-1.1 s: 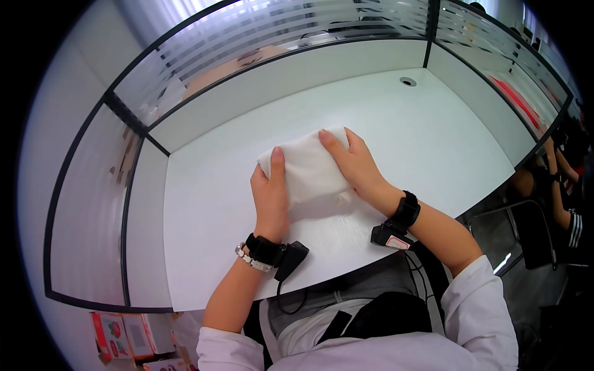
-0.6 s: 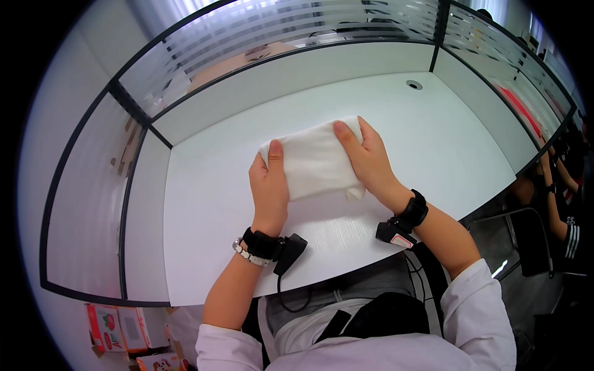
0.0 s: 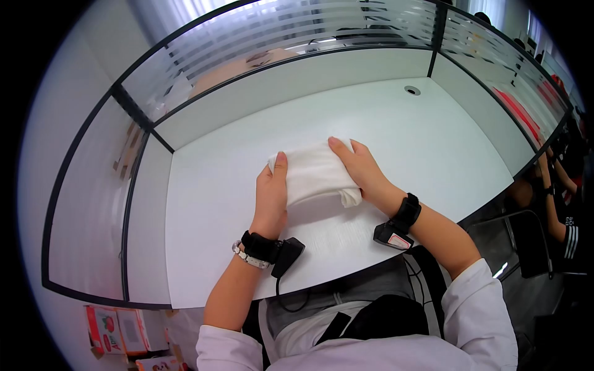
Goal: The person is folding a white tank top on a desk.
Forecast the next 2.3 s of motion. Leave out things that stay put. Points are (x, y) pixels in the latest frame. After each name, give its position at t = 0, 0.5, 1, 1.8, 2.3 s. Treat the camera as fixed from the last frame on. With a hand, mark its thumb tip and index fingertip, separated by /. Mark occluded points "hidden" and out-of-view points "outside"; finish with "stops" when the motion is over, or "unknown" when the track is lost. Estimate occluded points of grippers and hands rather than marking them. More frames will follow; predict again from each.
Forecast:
left hand: (279, 149)/(295, 157) (281, 158)/(288, 167) (285, 163)/(278, 163) (284, 174)/(274, 186) (284, 162)/(281, 169)
right hand: (334, 132)/(331, 146) (331, 145)/(339, 140) (340, 147)/(344, 143) (336, 175)/(332, 164) (337, 186)/(338, 179)

